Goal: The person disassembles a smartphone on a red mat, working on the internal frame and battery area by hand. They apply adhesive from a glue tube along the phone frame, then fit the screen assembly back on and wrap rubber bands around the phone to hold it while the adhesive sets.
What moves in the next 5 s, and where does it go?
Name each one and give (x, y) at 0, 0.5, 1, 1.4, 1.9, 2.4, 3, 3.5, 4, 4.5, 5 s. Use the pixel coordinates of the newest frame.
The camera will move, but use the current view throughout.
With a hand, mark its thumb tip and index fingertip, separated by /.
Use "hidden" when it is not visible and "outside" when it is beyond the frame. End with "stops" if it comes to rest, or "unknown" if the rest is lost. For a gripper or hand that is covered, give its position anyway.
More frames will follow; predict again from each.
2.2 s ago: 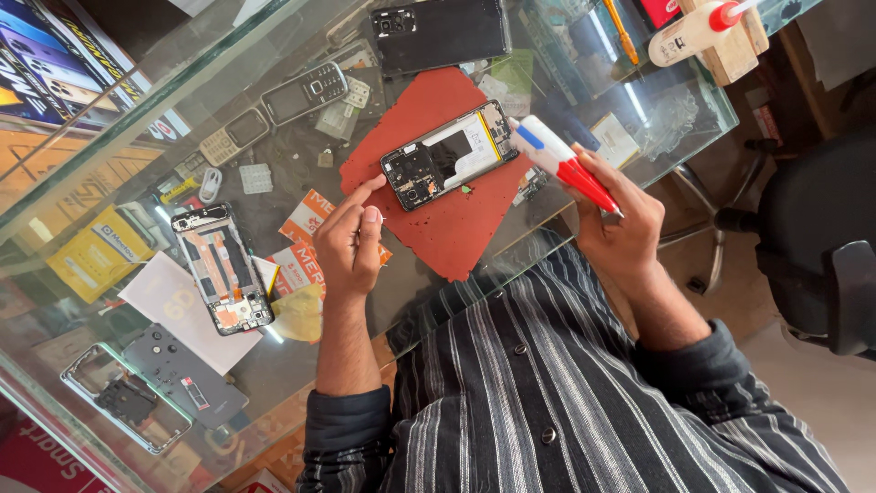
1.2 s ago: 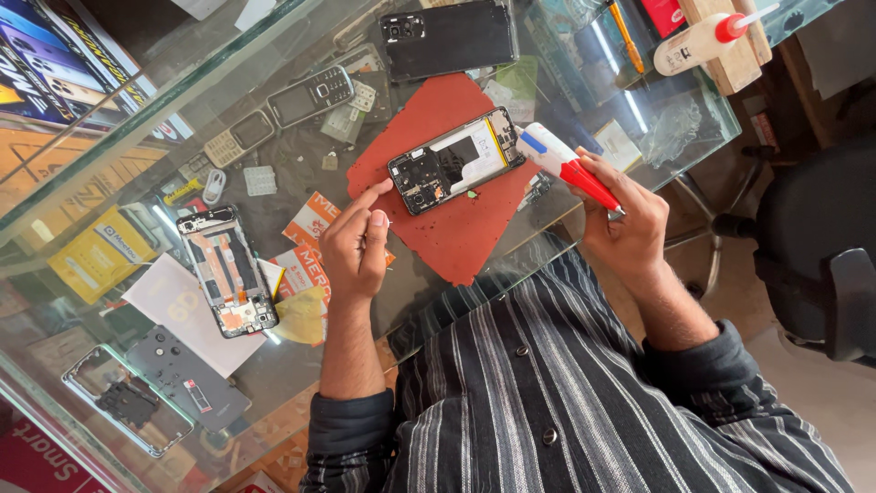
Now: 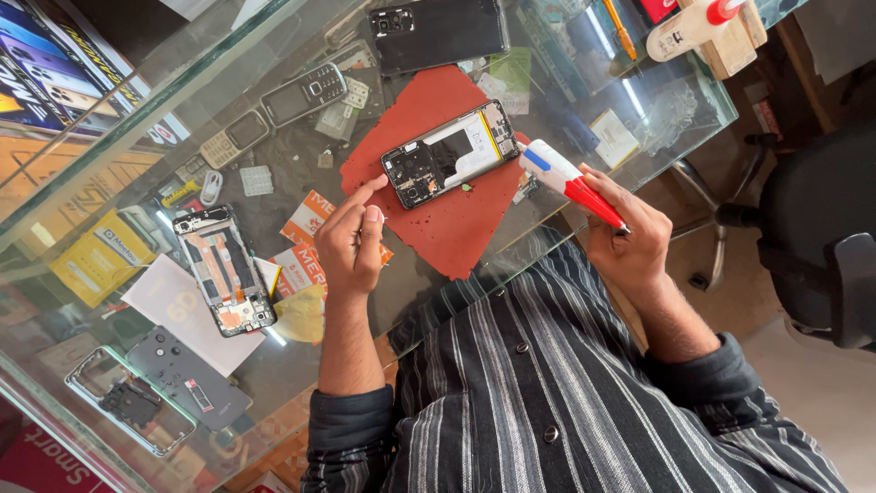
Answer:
opened black smartphone: (450, 153) (450, 153) (450, 153) (450, 153) (456, 149) (449, 155) (458, 176) (469, 184) (465, 165) (467, 155) (468, 155)
red and white glue tube: (567, 181) (568, 197) (572, 196) (577, 146) (543, 86) (522, 83) (519, 86) (518, 83) (553, 156) (509, 207) (507, 205)
small white glue cap: hidden hidden hidden (357, 212) hidden hidden (374, 211) (377, 192) (380, 171) (386, 171) (387, 173)
left hand: (374, 208)/(371, 232) (375, 209)/(372, 233) (376, 207)/(374, 233) (346, 207)/(361, 201) (380, 175)/(380, 166) (375, 167)/(389, 175) (431, 201)/(385, 180) (455, 223)/(433, 201) (439, 181)/(427, 171) (451, 176)/(434, 158) (448, 183)/(434, 159)
right hand: (593, 204)/(588, 175) (592, 217)/(589, 191) (591, 216)/(591, 190) (593, 162)/(590, 135) (565, 88)/(546, 74) (547, 82)/(528, 73) (545, 88)/(524, 77) (543, 83)/(522, 71) (570, 173)/(561, 136) (529, 222)/(525, 185) (526, 221)/(523, 183)

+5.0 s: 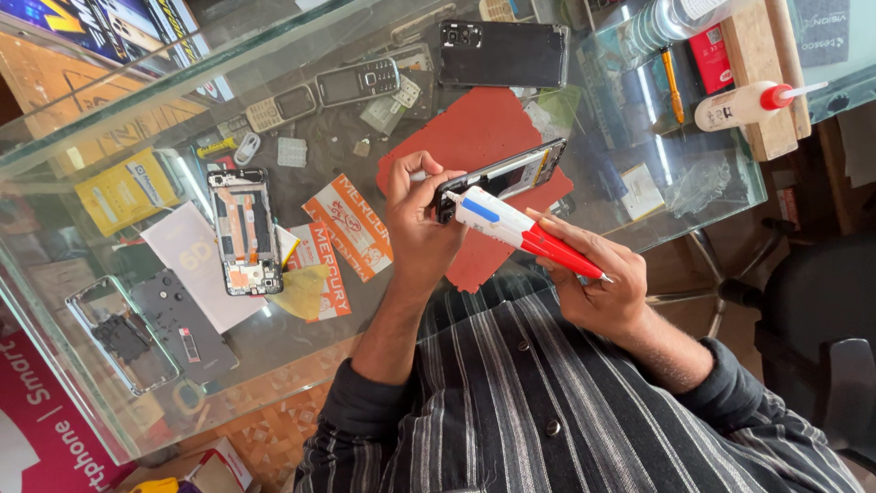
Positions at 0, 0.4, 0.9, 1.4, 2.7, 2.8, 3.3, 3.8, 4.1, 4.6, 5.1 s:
opened black smartphone: (500, 178) (498, 177) (495, 178) (494, 178) (484, 183) (484, 184) (482, 181) (481, 181) (480, 181) (475, 178) (460, 176)
red and white glue tube: (526, 234) (530, 232) (535, 230) (542, 228) (574, 212) (577, 212) (590, 204) (603, 200) (603, 201) (591, 208) (586, 213)
small white glue cap: (418, 175) (415, 176) (412, 178) (410, 179) (401, 180) (401, 180) (398, 179) (396, 179) (395, 180) (389, 177) (370, 162)
left hand: (473, 199)/(466, 173) (474, 199)/(464, 174) (470, 195)/(460, 176) (471, 194)/(459, 177) (460, 196)/(449, 179) (459, 195)/(450, 179) (458, 194)/(448, 178) (456, 194)/(444, 179) (454, 193)/(442, 180) (446, 191)/(432, 179) (437, 192)/(407, 178)
right hand: (540, 253)/(546, 217) (546, 252)/(551, 218) (553, 248)/(558, 217) (559, 245)/(565, 214) (583, 230)/(596, 201) (585, 230)/(599, 200) (599, 221)/(613, 192) (613, 217)/(623, 188) (613, 217)/(622, 188) (603, 226)/(613, 199) (592, 230)/(605, 201)

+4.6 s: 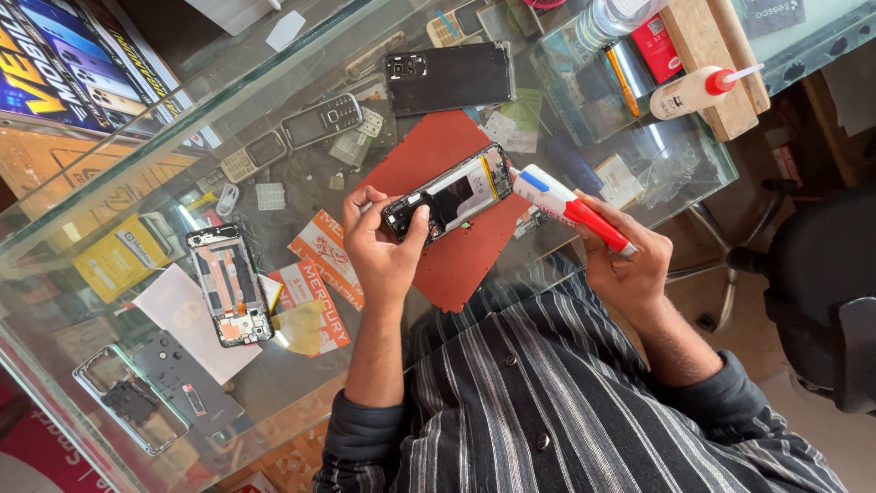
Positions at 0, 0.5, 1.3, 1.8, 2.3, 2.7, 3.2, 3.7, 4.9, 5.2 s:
red and white glue tube: (568, 207) (562, 213) (441, 251) (455, 240) (493, 273) (493, 273) (493, 270) (494, 268) (493, 266) (488, 271)
small white glue cap: (365, 207) (347, 194) (451, 217) (543, 238) (563, 269) (553, 267) (552, 264) (551, 262) (550, 262) (526, 272)
left hand: (424, 211)/(409, 202) (417, 213)/(385, 204) (449, 231)/(470, 204) (495, 251)/(488, 233) (516, 271)/(492, 261) (512, 271)/(491, 259) (514, 267)/(490, 259) (514, 266)/(491, 257) (508, 259)/(485, 257) (496, 266)/(476, 261)
right hand: (583, 222)/(587, 195) (571, 230)/(579, 199) (499, 265)/(478, 234) (542, 250)/(549, 236) (573, 273)/(568, 260) (564, 270)/(561, 258) (562, 267)/(559, 255) (564, 265)/(558, 254) (549, 266)/(552, 252) (532, 279)/(531, 264)

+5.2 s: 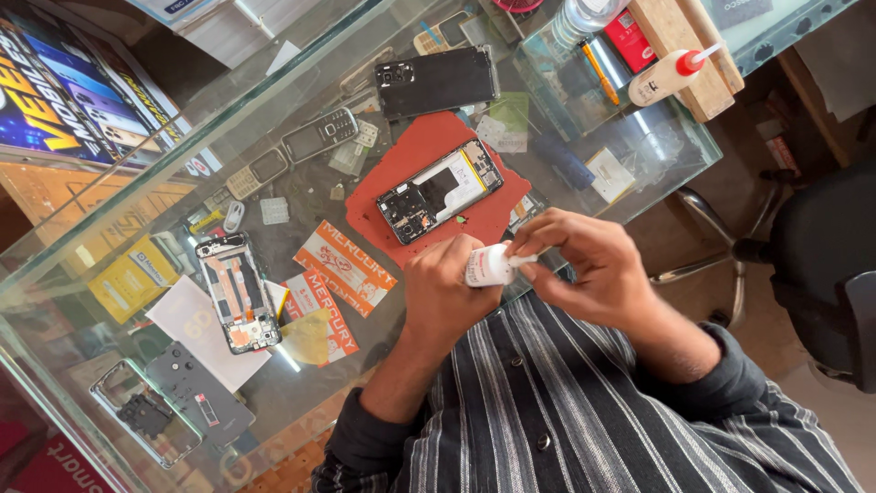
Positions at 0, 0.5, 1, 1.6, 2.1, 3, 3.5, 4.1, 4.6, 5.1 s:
opened black smartphone: (439, 190) (439, 190) (439, 190) (439, 190) (439, 190) (439, 190) (439, 190) (438, 192) (439, 185) (475, 206)
red and white glue tube: (487, 266) (496, 301) (524, 273) (565, 205) (522, 141) stops
small white glue cap: (523, 260) (522, 302) (490, 240) hidden hidden hidden hidden hidden hidden hidden
black phone back cover: (435, 82) (435, 82) (435, 82) (435, 82) (435, 82) (437, 159) (447, 187) (440, 188) (443, 182) (477, 203)
left hand: (495, 261)/(475, 256) (497, 297)/(477, 292) (551, 312)/(538, 265) (424, 242)/(343, 199) (421, 235)/(352, 196) (438, 239)/(359, 190) (429, 238)/(367, 190) (426, 235)/(409, 204) (423, 228)/(403, 187) (452, 247)/(452, 213)
right hand: (529, 266)/(528, 252) (529, 310)/(552, 302) (546, 327)/(550, 265) (587, 245)/(578, 226) (563, 210)/(552, 196) (487, 181)/(446, 148) (484, 213)/(440, 191) (485, 214)/(439, 193) (492, 192)/(444, 173) (510, 200)/(493, 182)

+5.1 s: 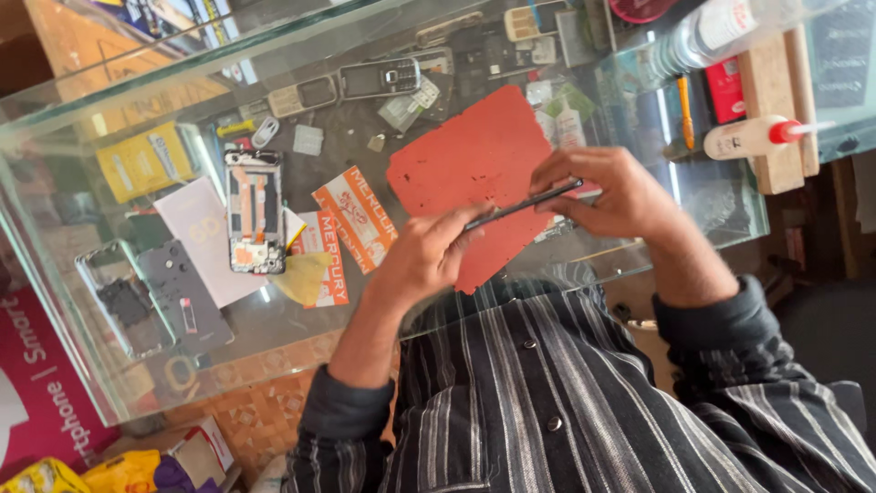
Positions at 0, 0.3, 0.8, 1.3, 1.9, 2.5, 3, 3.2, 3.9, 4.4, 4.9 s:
opened black smartphone: (521, 205) (541, 272) (474, 203) (481, 201) (478, 205) (478, 212) (499, 193) (503, 188) (535, 171) (532, 172) (525, 170)
bunch of green rubber bands: hidden hidden hidden hidden hidden (649, 295) (594, 158) (604, 150) (588, 150) (580, 156) (594, 150)
left hand: (473, 235)/(486, 203) (510, 301)/(531, 281) (433, 226)/(472, 193) (430, 240)/(478, 212) (420, 232)/(483, 206) (411, 214)/(495, 198) (460, 170)/(525, 170) (470, 164)/(530, 168) (520, 145)/(559, 155) (514, 150)/(557, 158) (503, 149)/(550, 156)
right hand: (546, 209)/(537, 186) (556, 289)/(569, 257) (596, 181)/(628, 134) (565, 109)/(594, 111) (600, 124)/(626, 101) (627, 311)/(617, 294) (599, 146)/(596, 126) (605, 149)/(598, 128) (597, 149)/(595, 140) (572, 157)/(572, 153) (591, 155)/(596, 137)

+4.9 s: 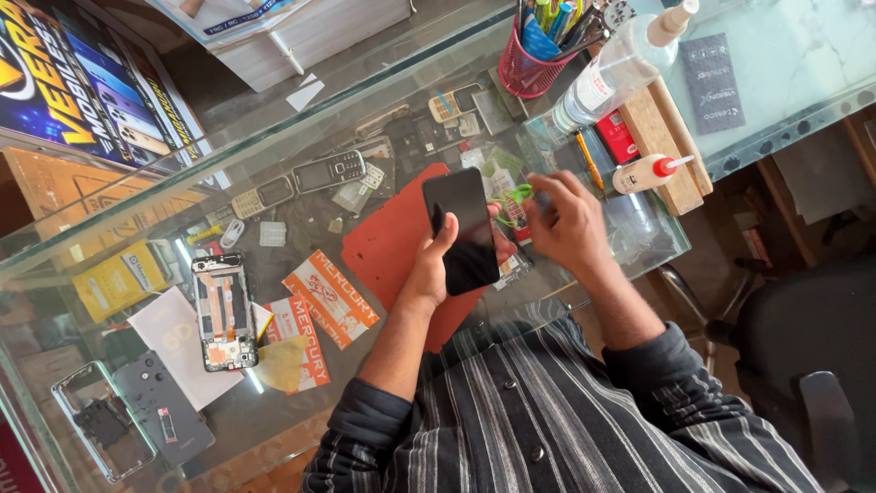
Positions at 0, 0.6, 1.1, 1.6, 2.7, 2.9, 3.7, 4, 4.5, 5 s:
opened black smartphone: (461, 231) (404, 265) (499, 274) (458, 272) (429, 279) (406, 270) (461, 244) (438, 239) (407, 248) (435, 252)
green rubber band: hidden (575, 223) (502, 280) (516, 222) (438, 246) (403, 230) (455, 202) (437, 201) (390, 207) (421, 215)
green rubber band: hidden hidden hidden hidden hidden hidden hidden (503, 196) (491, 242) (518, 209)
left hand: (446, 213)/(492, 211) (372, 240)/(450, 256) (507, 287)/(511, 283) (439, 260)/(483, 247) (402, 232)/(455, 258) (346, 234)/(430, 241) (449, 212)/(487, 218) (428, 216)/(461, 204) (353, 232)/(424, 231) (411, 236)/(456, 215)
right hand: (528, 204)/(529, 187) (721, 216)/(708, 206) (508, 307)/(523, 256) (604, 190)/(609, 181) (508, 246)/(498, 211) (559, 201)/(549, 187) (511, 206)/(518, 204) (500, 206)/(505, 206) (577, 242)/(555, 255) (493, 240)/(502, 196)

